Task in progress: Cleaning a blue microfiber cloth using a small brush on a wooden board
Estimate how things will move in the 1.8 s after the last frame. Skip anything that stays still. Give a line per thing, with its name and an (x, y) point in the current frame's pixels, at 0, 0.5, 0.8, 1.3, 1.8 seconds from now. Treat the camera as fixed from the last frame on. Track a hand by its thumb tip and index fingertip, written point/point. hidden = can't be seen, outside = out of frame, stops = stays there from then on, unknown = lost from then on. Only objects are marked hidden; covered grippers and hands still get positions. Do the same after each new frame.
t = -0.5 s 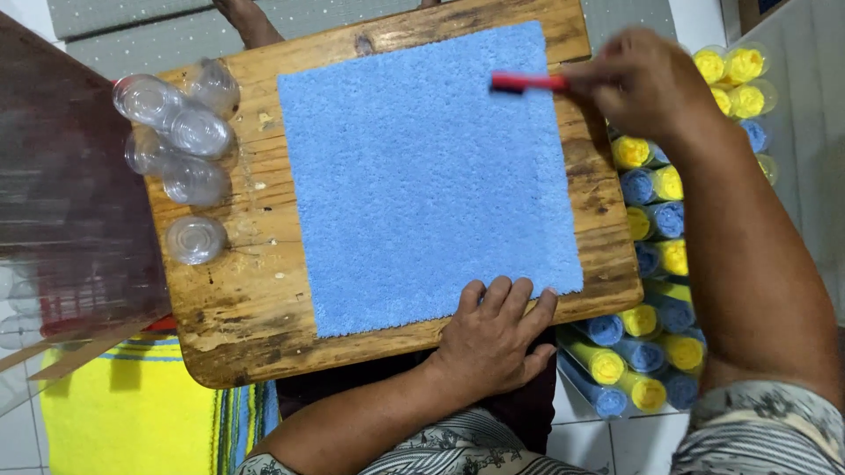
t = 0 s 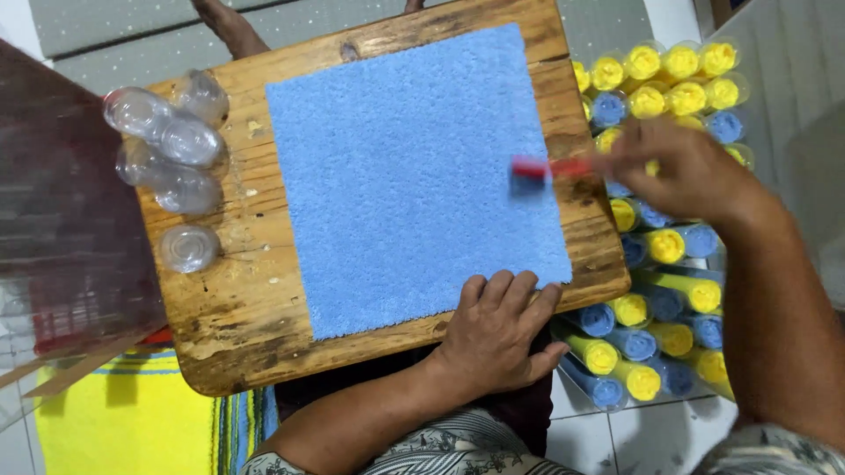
small red brush with black bristles: (565, 169) (558, 103) (575, 12) (354, 259) (245, 295)
left hand: (563, 349)/(552, 285) (564, 339)/(559, 274) (566, 344)/(561, 279) (398, 416)/(368, 356) (290, 374)/(274, 314)
right hand: (611, 172)/(589, 164) (597, 106)/(583, 97) (581, 29)/(572, 2) (401, 281)/(378, 273) (290, 354)/(269, 346)

